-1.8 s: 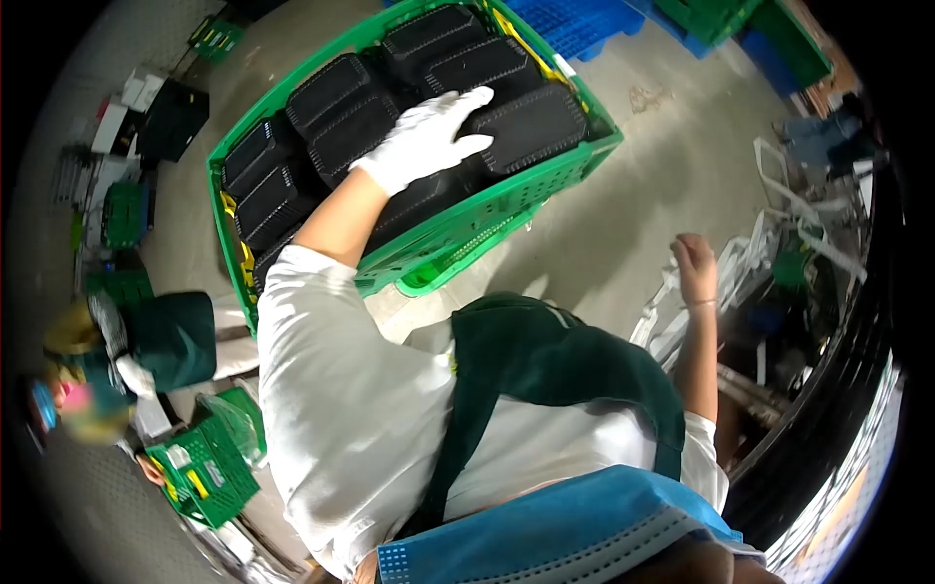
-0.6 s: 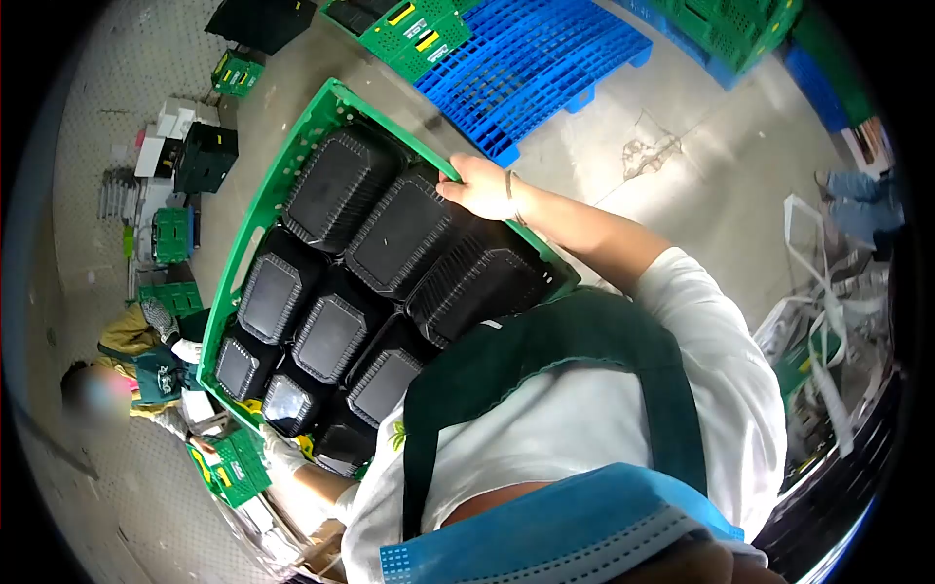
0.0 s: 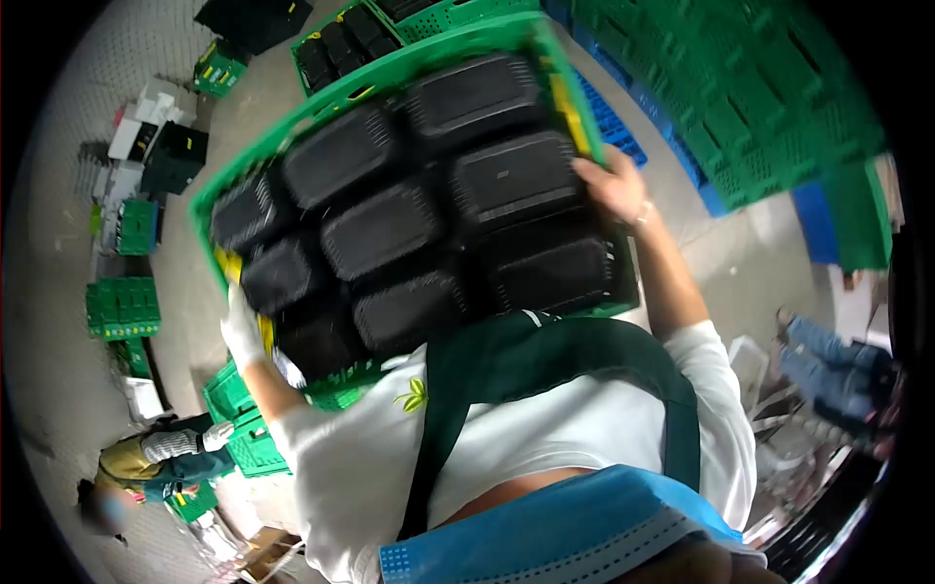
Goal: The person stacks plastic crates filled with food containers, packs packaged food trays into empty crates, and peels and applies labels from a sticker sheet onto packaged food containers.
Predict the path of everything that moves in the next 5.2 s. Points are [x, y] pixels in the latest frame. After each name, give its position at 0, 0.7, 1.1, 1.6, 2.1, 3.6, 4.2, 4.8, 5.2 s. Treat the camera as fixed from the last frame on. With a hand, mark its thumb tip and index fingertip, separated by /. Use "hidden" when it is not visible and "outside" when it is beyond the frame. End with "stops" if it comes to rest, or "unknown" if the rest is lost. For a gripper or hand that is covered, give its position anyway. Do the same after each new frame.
green crate filled with black containers: [416, 212] outside outside outside outside outside stops
left hand: [237, 290]/[245, 288] outside outside outside outside [652, 56]/[659, 64] [677, 170]/[677, 167] [681, 158]/[673, 150] [734, 221]/[726, 217]
right hand: [577, 167]/[581, 166] outside outside outside outside outside [392, 145]/[381, 155] [450, 358]/[448, 360] [560, 376]/[554, 376]

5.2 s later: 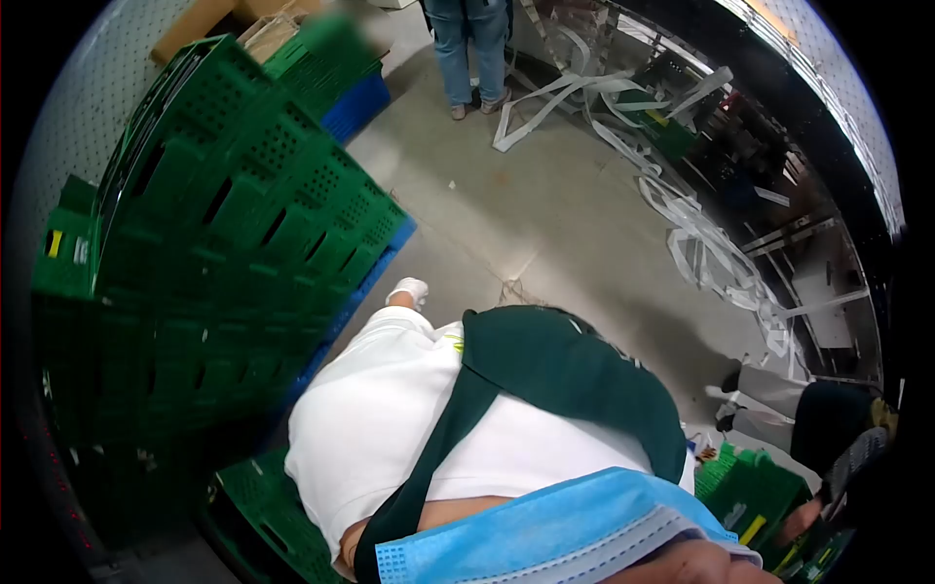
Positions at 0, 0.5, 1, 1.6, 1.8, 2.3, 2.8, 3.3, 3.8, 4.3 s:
green folding crate with yellow latches: [318, 55] [318, 55] [318, 55] [318, 55] [277, 43] [281, 44] [292, 46] [275, 34] [278, 48] [280, 38]
left hand: [425, 292]/[425, 299] [456, 149]/[459, 152] [375, 146]/[380, 151] [312, 96]/[316, 99] [320, 106]/[323, 107] [254, 62]/[255, 65] [294, 53]/[293, 59] [263, 52]/[262, 57] [245, 66]/[242, 72] [248, 56]/[246, 56]
right hand: [614, 380]/[615, 382] [615, 163]/[620, 166] [419, 49]/[421, 50] [317, 46]/[319, 47] [293, 43]/[291, 43] [292, 40]/[285, 41] [293, 44]/[291, 45] [270, 30]/[265, 28] [306, 32]/[309, 30] outside

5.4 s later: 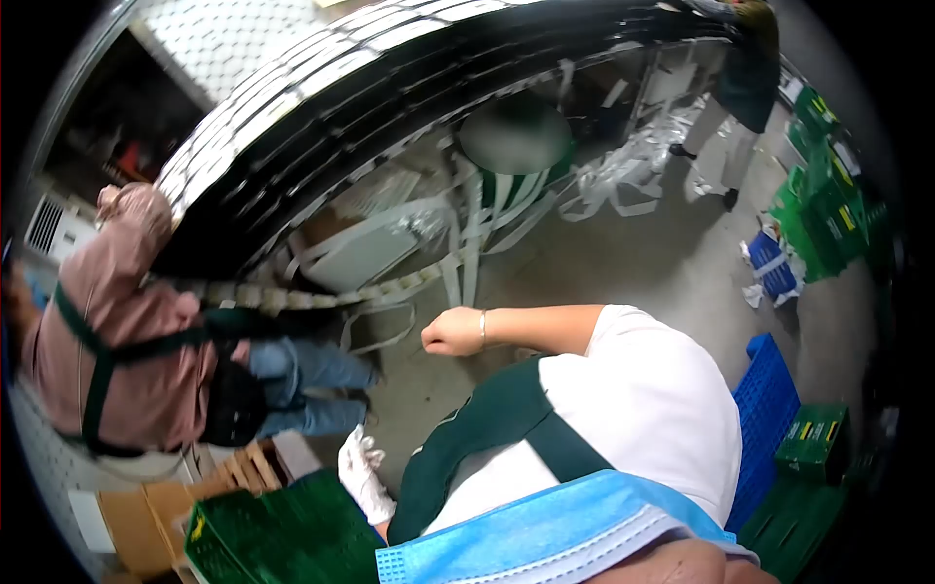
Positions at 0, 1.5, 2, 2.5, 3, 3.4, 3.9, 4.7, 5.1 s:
labeled bean sprout tray: hidden [320, 70] [321, 64] [232, 41] outside outside outside stops
labeled bean sprout tray: hidden [350, 76] [348, 76] [255, 99] outside outside outside stops
labeled bean sprout tray: hidden [295, 43] [299, 24] [216, 152] [197, 541] outside outside stops
labeled bean sprout tray: hidden [308, 63] [304, 51] [254, 157] [230, 468] [210, 583] [294, 577] outside outside
left hand: [355, 438]/[358, 429] [305, 66]/[301, 78] [300, 63]/[294, 86] [204, 71]/[199, 86] outside outside outside [201, 553]/[200, 549] [176, 340]/[184, 335]
right hand: [431, 348]/[432, 347] [324, 40]/[329, 38] [303, 18]/[310, 17] outside [153, 471]/[152, 457] outside [251, 583]/[256, 575] [208, 472]/[209, 465] [200, 150]/[208, 146]

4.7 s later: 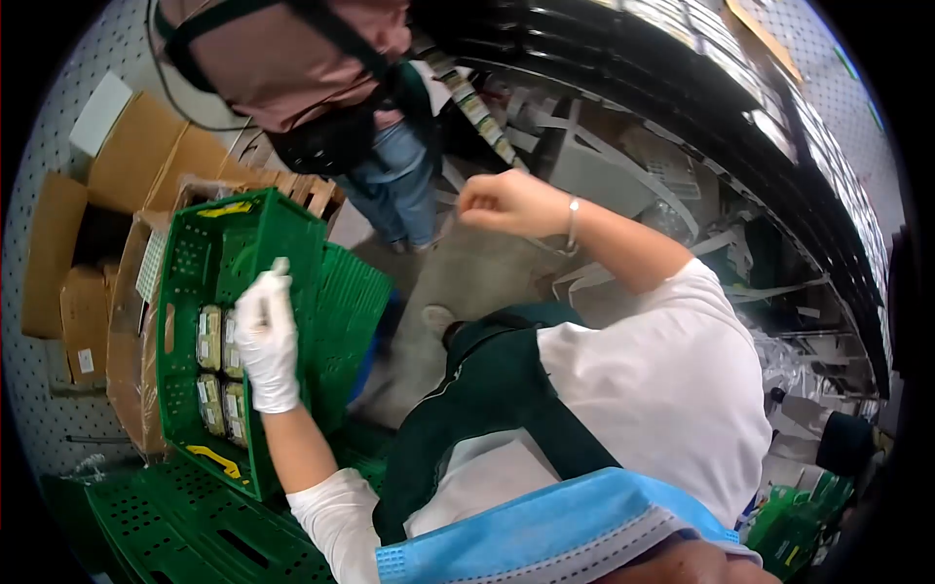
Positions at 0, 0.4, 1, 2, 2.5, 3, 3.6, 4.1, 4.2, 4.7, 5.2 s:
labeled bean sprout tray: hidden hidden [724, 40] [255, 492] [152, 500] [180, 402] [271, 419] [281, 419] [268, 417] [271, 420] [257, 421]
labeled bean sprout tray: hidden hidden [723, 87] [352, 444] [240, 492] [241, 379] [271, 338] [271, 338] [271, 338] [270, 345] [248, 344]
labeled bean sprout tray: hidden hidden [700, 5] [443, 42] [183, 261] [166, 302] [215, 279] [215, 269] [216, 268] [196, 276] [210, 269]
labeled bean sprout tray: hidden hidden [689, 26] [583, 99] [219, 260] [246, 267] stops
left hand: [279, 284]/[280, 275] [613, 94]/[607, 98] [712, 23]/[694, 23] [214, 490]/[240, 533] [163, 530]/[175, 536] [185, 427]/[192, 424] [272, 455]/[274, 456] [268, 435]/[268, 447] [261, 447]/[254, 452] [269, 454]/[271, 459] [236, 414]/[237, 425]
right hand: [469, 220]/[469, 212] [741, 51]/[738, 52] [719, 22]/[720, 30] outside [174, 246]/[175, 234] [184, 348]/[200, 347] [207, 273]/[200, 274] [208, 267]/[196, 264] [213, 271]/[200, 266] [269, 332]/[270, 336] [201, 255]/[201, 255]

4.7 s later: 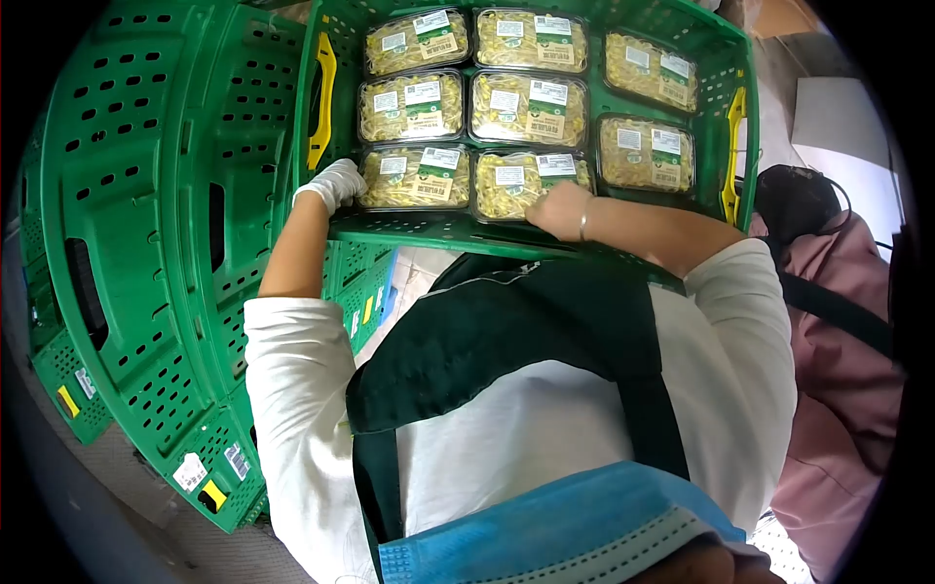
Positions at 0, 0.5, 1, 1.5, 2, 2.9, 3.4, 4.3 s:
left hand: [365, 195]/[357, 186] [412, 148]/[393, 141] [442, 163]/[429, 150] [450, 162]/[435, 153] [450, 160]/[434, 151] [615, 108]/[624, 97] [675, 116]/[668, 79] [649, 118]/[650, 91]
right hand: [550, 218]/[543, 211] [671, 50]/[668, 42] [663, 66]/[669, 63] [669, 66]/[672, 61] [671, 65]/[673, 57] [668, 59]/[671, 61] [660, 67]/[661, 64] [663, 83]/[658, 59]

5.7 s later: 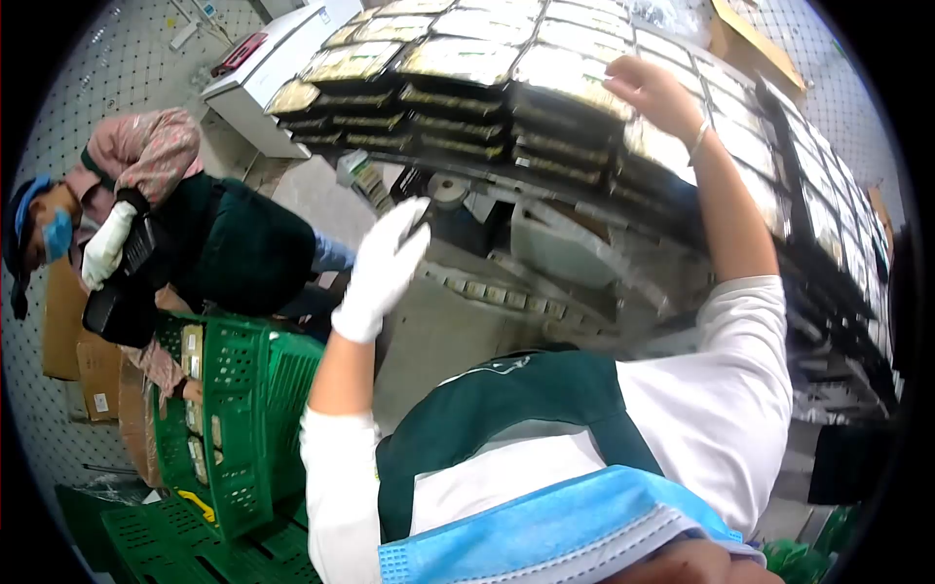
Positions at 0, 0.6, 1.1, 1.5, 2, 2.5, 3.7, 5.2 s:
labeled bean sprout tray: hidden [600, 34] [598, 4] [190, 459] [193, 545] [176, 465] [166, 494] hidden
labeled bean sprout tray: hidden [599, 77] [583, 76] [257, 508] [241, 551] [201, 467] [182, 503] hidden
labeled bean sprout tray: hidden [588, 1] outside outside [163, 475] [126, 427] [160, 452] hidden
labeled bean sprout tray: hidden [586, 19] [566, 15] [508, 7] [185, 485] [144, 435] [176, 459] hidden
left hand: [422, 234]/[421, 211] [555, 43]/[547, 44] [589, 11]/[565, 20] [217, 467]/[232, 501] [194, 567]/[213, 581] [172, 479]/[177, 484] [218, 460]/[208, 446] [768, 96]/[760, 92]
right hand: [604, 83]/[608, 78] [604, 17]/[602, 28] outside outside [152, 413]/[153, 403] [120, 384]/[124, 378] [342, 416]/[348, 401] [829, 192]/[834, 205]

